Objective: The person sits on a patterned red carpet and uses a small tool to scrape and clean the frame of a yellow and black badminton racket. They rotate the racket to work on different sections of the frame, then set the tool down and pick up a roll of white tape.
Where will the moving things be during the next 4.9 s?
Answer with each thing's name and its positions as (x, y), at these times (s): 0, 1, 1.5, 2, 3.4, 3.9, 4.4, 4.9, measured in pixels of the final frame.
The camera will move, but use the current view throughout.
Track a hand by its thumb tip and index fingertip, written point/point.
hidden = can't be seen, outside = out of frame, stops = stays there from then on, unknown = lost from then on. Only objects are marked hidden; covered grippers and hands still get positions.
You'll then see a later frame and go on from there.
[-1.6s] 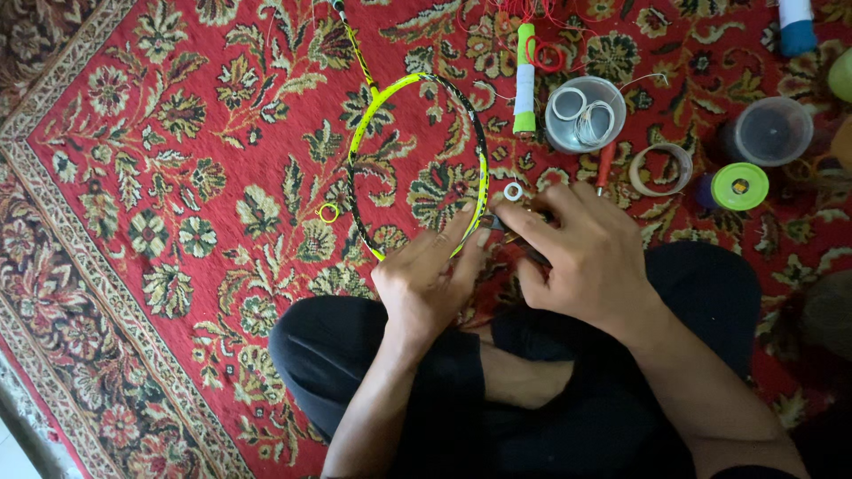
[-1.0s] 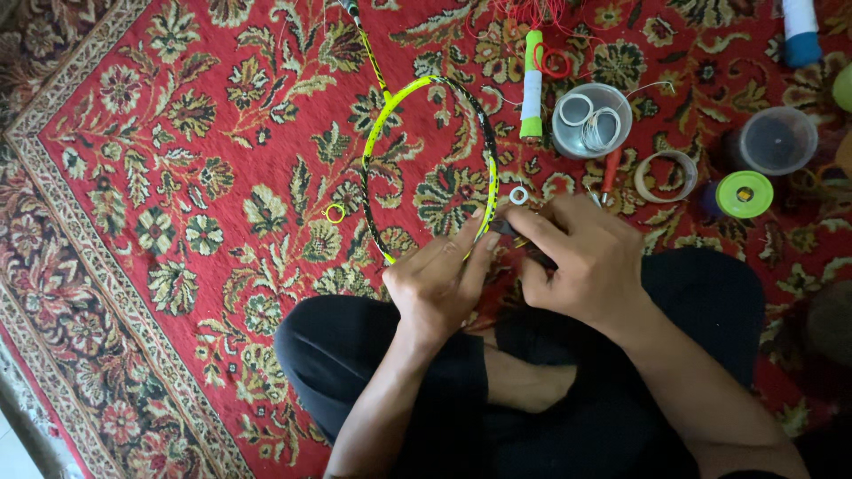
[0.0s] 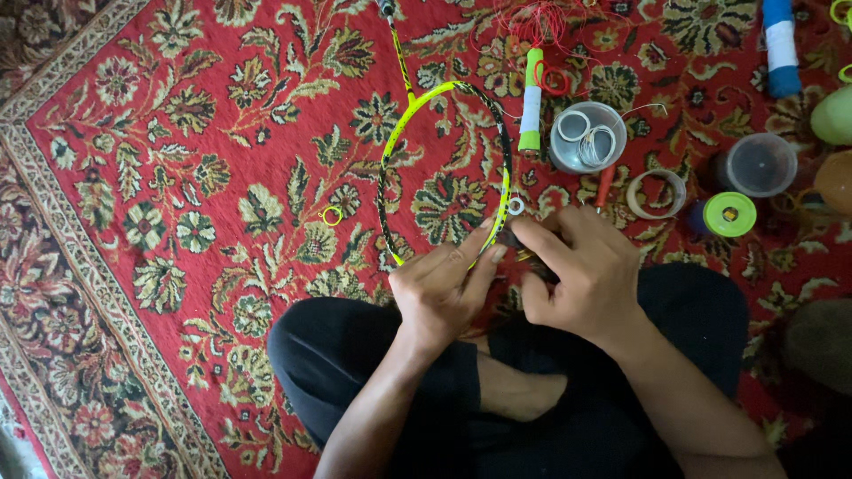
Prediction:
right hand: (545, 261)/(504, 218) (574, 289)/(519, 260) (559, 261)/(511, 213) (554, 264)/(515, 224) (547, 265)/(510, 226) (553, 267)/(515, 225) (552, 270)/(508, 219) (543, 264)/(502, 232)

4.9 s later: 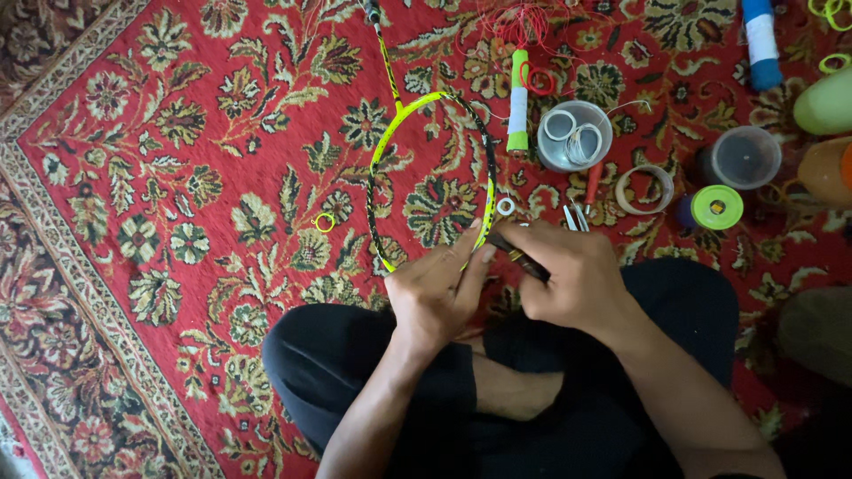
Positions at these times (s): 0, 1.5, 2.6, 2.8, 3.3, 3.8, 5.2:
yellow and black badminton racket: (402, 113) (400, 116) (370, 120) (377, 121) (387, 121) (384, 120) (410, 115)
left hand: (487, 250)/(481, 226) (504, 263)/(484, 220) (458, 258)/(451, 233) (467, 257)/(459, 232) (475, 256)/(473, 230) (474, 253)/(468, 225) (475, 260)/(468, 230)
right hand: (528, 265)/(486, 235) (557, 292)/(499, 268) (534, 274)/(495, 235) (523, 270)/(485, 234) (523, 271)/(483, 232) (518, 266)/(481, 236) (520, 289)/(490, 237)

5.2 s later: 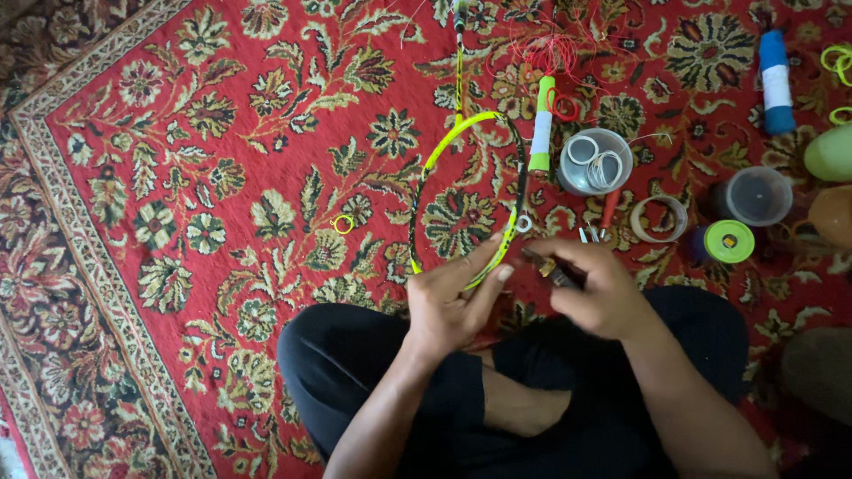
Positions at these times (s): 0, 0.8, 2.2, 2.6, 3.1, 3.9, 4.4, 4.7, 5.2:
yellow and black badminton racket: (459, 126) (473, 127) (476, 128) (477, 128) (471, 131) (467, 129) (466, 129) (470, 129) (463, 126)
left hand: (508, 269)/(505, 239) (520, 270)/(517, 245) (524, 269)/(521, 246) (526, 266)/(522, 242) (517, 266)/(513, 251) (517, 263)/(507, 246) (522, 264)/(514, 244) (532, 278)/(517, 242) (506, 267)/(500, 238)
right hand: (545, 302)/(518, 249) (569, 288)/(531, 243) (581, 270)/(545, 229) (568, 276)/(536, 240) (563, 281)/(528, 250) (558, 279)/(516, 234) (547, 295)/(515, 254) (559, 303)/(523, 280) (555, 285)/(515, 243)

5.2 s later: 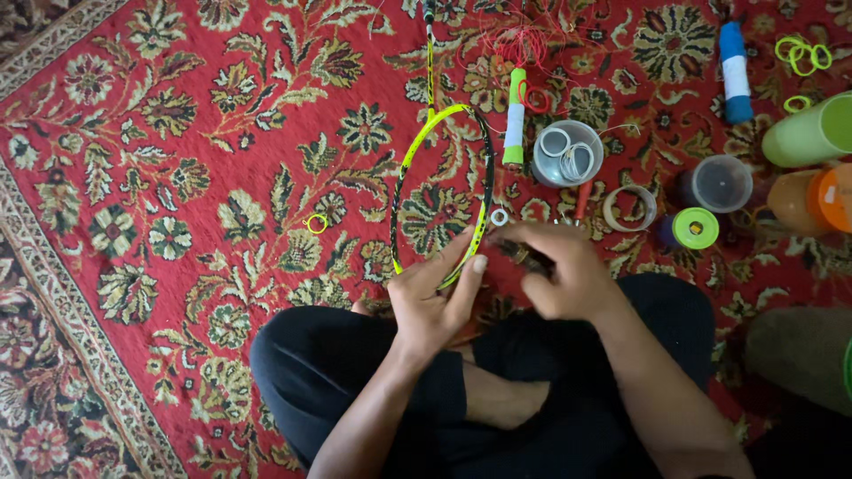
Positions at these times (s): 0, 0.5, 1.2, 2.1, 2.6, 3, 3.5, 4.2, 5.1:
left hand: (481, 264)/(473, 235) (498, 262)/(491, 237) (490, 265)/(487, 242) (497, 263)/(492, 231) (476, 257)/(469, 226) (488, 258)/(480, 233) (489, 264)/(488, 240) (486, 264)/(483, 238) (487, 262)/(484, 230)
right hand: (529, 280)/(489, 239) (542, 280)/(497, 231) (534, 276)/(504, 245) (548, 293)/(496, 276) (534, 287)/(496, 244) (537, 275)/(512, 238) (534, 271)/(507, 238) (524, 268)/(501, 240) (531, 296)/(493, 258)

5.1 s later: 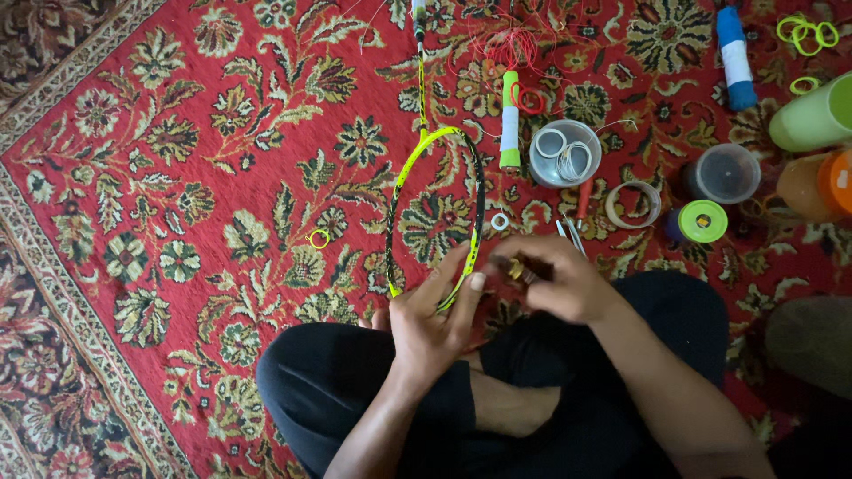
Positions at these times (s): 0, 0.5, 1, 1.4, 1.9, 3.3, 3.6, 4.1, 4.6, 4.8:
small dark scraping tool: (516, 270) (517, 282) (519, 282) (527, 268) (513, 278) (515, 288) (516, 289) (509, 282) stops
left hand: (477, 275)/(472, 244) (492, 276)/(482, 252) (493, 275)/(490, 255) (486, 272)/(479, 247) (481, 275)/(472, 244) (484, 276)/(482, 245) (484, 279)/(483, 252) (479, 279)/(478, 252) (476, 278)/(467, 249) (477, 279)/(470, 251)
right hand: (527, 306)/(487, 269) (536, 292)/(493, 250) (537, 292)/(500, 257) (540, 286)/(506, 245) (534, 288)/(496, 256) (528, 306)/(486, 255) (527, 307)/(486, 258) (534, 302)/(491, 263) (520, 298)/(491, 260) (523, 303)/(489, 263)

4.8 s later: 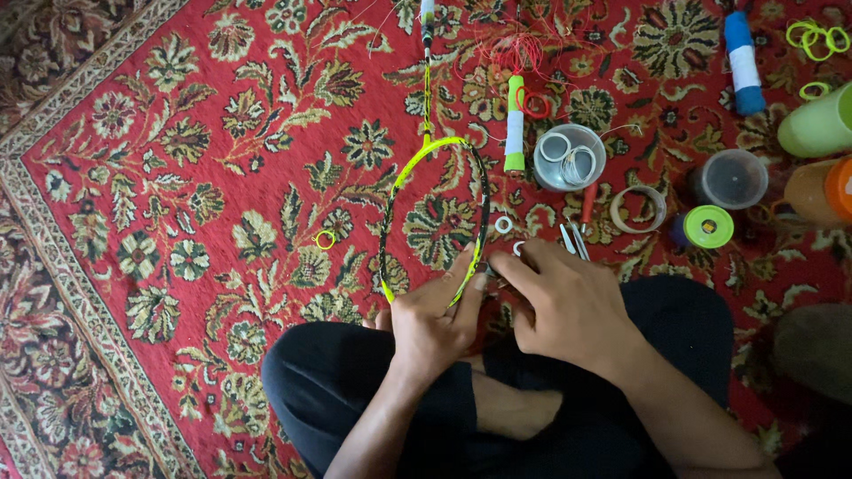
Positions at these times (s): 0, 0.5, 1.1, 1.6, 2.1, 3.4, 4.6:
yellow and black badminton racket: (427, 145) (428, 147) (431, 148) (425, 149) (410, 155) stops
small dark scraping tool: (507, 286) (509, 289) (512, 278) (509, 283) (493, 282) (498, 290) (493, 275)
left hand: (479, 281)/(472, 254) (486, 280)/(484, 255) (488, 278)/(480, 254) (486, 278)/(478, 250) (472, 293)/(459, 253) (469, 290)/(469, 266) (456, 292)/(453, 260)
right hand: (524, 306)/(491, 266) (523, 302)/(485, 262) (519, 309)/(478, 273) (515, 293)/(480, 258) (527, 317)/(475, 301) (513, 301)/(471, 260) (521, 313)/(474, 281)

